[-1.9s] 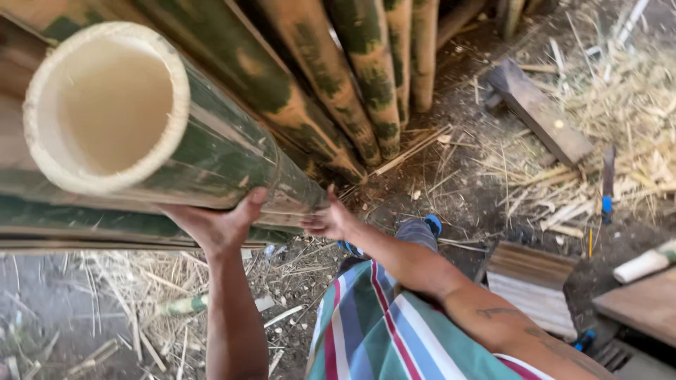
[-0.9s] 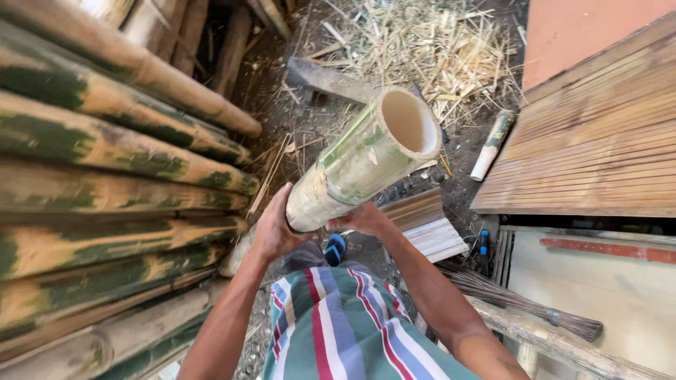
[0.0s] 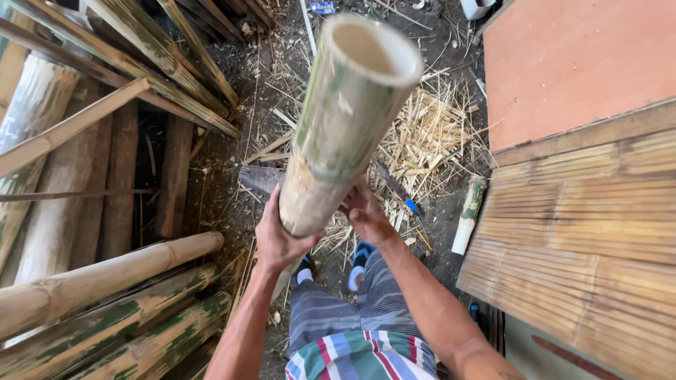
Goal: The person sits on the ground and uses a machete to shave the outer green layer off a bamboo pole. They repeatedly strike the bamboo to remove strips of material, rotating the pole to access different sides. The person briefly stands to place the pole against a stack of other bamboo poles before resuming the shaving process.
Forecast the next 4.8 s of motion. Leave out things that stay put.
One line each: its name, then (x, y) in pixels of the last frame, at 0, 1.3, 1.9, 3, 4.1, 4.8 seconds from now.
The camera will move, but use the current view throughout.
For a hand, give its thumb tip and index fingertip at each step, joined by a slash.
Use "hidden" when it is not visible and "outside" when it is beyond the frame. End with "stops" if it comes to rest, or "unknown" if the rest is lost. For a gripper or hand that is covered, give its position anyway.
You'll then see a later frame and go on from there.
green bamboo pole: (317, 185) (361, 160) (322, 165) (315, 161) (319, 163) (323, 160)
machete with blue handle: (395, 187) (395, 187) (409, 166) (248, 222) (245, 211) (253, 205)
left hand: (320, 233)/(275, 184) (226, 271)/(219, 277) (240, 242)/(236, 240) (284, 236)/(271, 231) (289, 244)/(273, 244) (299, 237)/(269, 221)

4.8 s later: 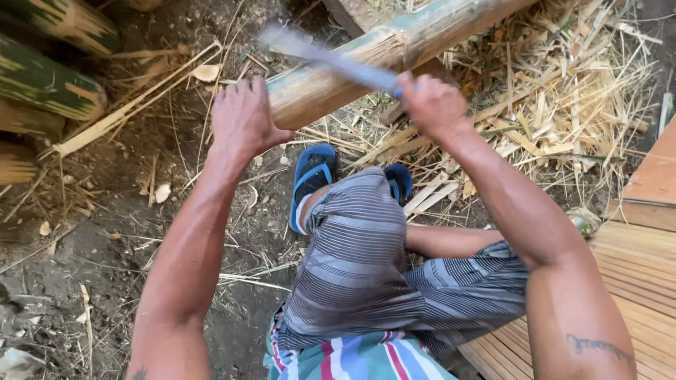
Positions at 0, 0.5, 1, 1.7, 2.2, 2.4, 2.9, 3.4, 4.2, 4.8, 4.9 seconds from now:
machete with blue handle: (343, 65) (377, 34) (413, 28) (320, 83) (385, 32) (377, 37) (319, 67) (343, 78) (366, 61) (557, 11) (574, 11)
left hand: (292, 143)/(256, 90) (298, 144)/(259, 94) (302, 142)/(265, 92) (301, 139)/(266, 88) (303, 141)/(267, 93) (304, 139)/(270, 86) (305, 139)/(271, 89) (305, 139)/(273, 91) (307, 138)/(276, 85) (308, 145)/(274, 84) (308, 147)/(274, 86)
right hand: (401, 89)/(411, 82) (411, 85)/(423, 79) (427, 74)/(443, 73) (391, 98)/(404, 95) (419, 76)/(431, 81) (413, 85)/(428, 84) (396, 98)/(405, 100) (408, 91)/(419, 90) (411, 105)/(429, 97) (520, 53)/(542, 51) (540, 47)/(564, 47)

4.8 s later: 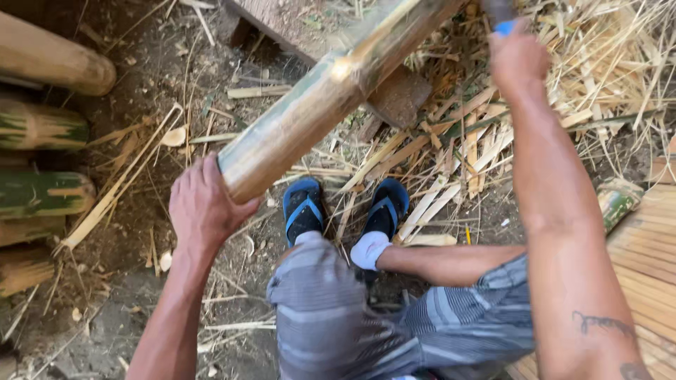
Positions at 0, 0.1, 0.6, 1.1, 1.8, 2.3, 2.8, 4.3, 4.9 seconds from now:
machete with blue handle: (496, 5) (519, 1) (572, 14) (431, 46) (313, 70) (265, 101) (268, 106) (298, 102) (422, 28)
left hand: (263, 203)/(212, 154) (264, 205)/(212, 155) (261, 203)/(213, 156) (261, 195)/(215, 146) (265, 185)/(218, 151) (269, 183)/(222, 148) (270, 181)/(224, 146) (279, 175)/(232, 133) (285, 180)/(238, 131)
right hand: (481, 46)/(508, 36) (505, 34)/(534, 26) (555, 35)/(571, 44) (454, 113)/(467, 98) (373, 100)/(384, 92) (357, 116)/(364, 109) (361, 110)/(372, 101) (385, 101)/(395, 95) (453, 61)/(460, 55)

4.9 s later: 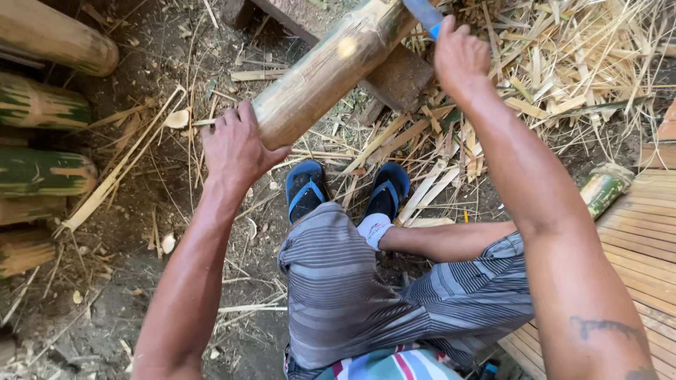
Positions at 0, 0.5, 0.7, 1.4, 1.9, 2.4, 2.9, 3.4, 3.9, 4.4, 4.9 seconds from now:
green bamboo pole: (359, 44) (354, 65) (320, 92) (333, 99) (329, 95) (327, 85) (336, 91) (342, 84) (291, 111) (304, 121) (303, 121)
machete with blue handle: (419, 8) (388, 38) (306, 87) (412, 47) (505, 67) (439, 83) (383, 81) (381, 75) (334, 104) (286, 119) (274, 132)
left hand: (288, 159)/(241, 109) (311, 141)/(284, 92) (252, 204)/(221, 147) (286, 204)/(259, 138) (287, 195)/(255, 134) (319, 158)/(294, 103) (298, 163)/(277, 106) (298, 185)/(267, 142) (244, 237)/(205, 190) (256, 234)/(212, 197) (257, 231)/(214, 199)
right hand: (450, 41)/(456, 35) (391, 85)/(417, 75) (374, 115)/(391, 104) (422, 96)/(442, 94) (474, 97)/(473, 110) (409, 130)/(426, 125) (398, 145)/(418, 129) (393, 145)/(412, 126) (388, 146)/(394, 118) (345, 137)/(340, 117) (340, 136)/(342, 123)

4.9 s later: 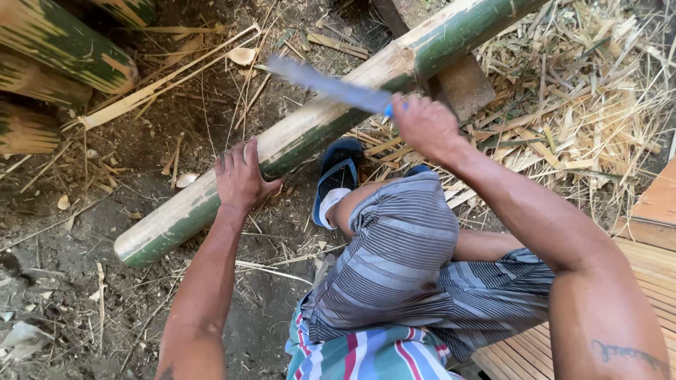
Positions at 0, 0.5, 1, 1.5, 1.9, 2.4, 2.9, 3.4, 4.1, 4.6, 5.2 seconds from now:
green bamboo pole: (364, 90) (369, 86) (359, 89) (375, 79) (372, 78) (373, 79) (378, 80) (371, 82) (371, 81) (359, 87) (355, 82)
machete with blue handle: (338, 90) (320, 130) (398, 37) (436, 29) outside (317, 117) (330, 122) (430, 38) (389, 43) (353, 82) (412, 58)
right hand: (402, 114)/(406, 102) (398, 123)/(400, 112) (433, 89)/(439, 84) (463, 80)/(477, 73) (538, 68)/(557, 72) (365, 144)/(383, 132) (387, 135)/(402, 128) (431, 92)/(453, 98) (408, 100)/(432, 98) (381, 126)/(402, 124) (449, 109)/(469, 107)

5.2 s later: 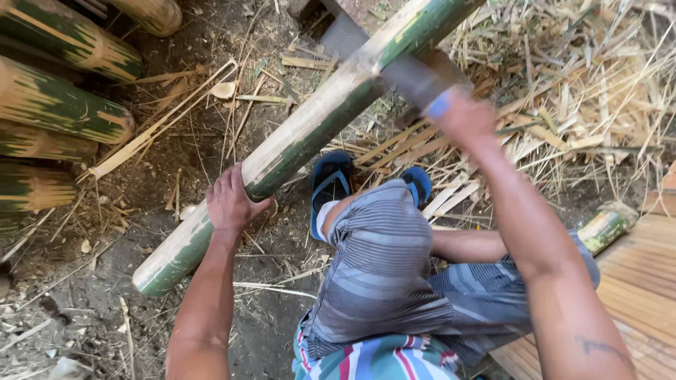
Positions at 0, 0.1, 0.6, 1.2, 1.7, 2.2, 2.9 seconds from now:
green bamboo pole: (338, 97) (337, 97) (349, 81) (371, 104) (366, 116) (251, 161) (274, 165)
machete with blue handle: (391, 65) (531, 24) (429, 57) (439, 78) (439, 81) (434, 65) (423, 46)
left hand: (270, 203)/(235, 163) (268, 203)/(234, 165) (277, 196)/(243, 160) (379, 118)/(357, 71) (378, 101)/(373, 87) (273, 171)/(254, 123) (322, 162)/(288, 114)
right hand: (436, 110)/(457, 104) (504, 69)/(513, 78) (428, 119)/(450, 116) (431, 131)/(447, 131) (429, 136)/(442, 139) (426, 130)/(446, 124) (432, 105)/(452, 98)

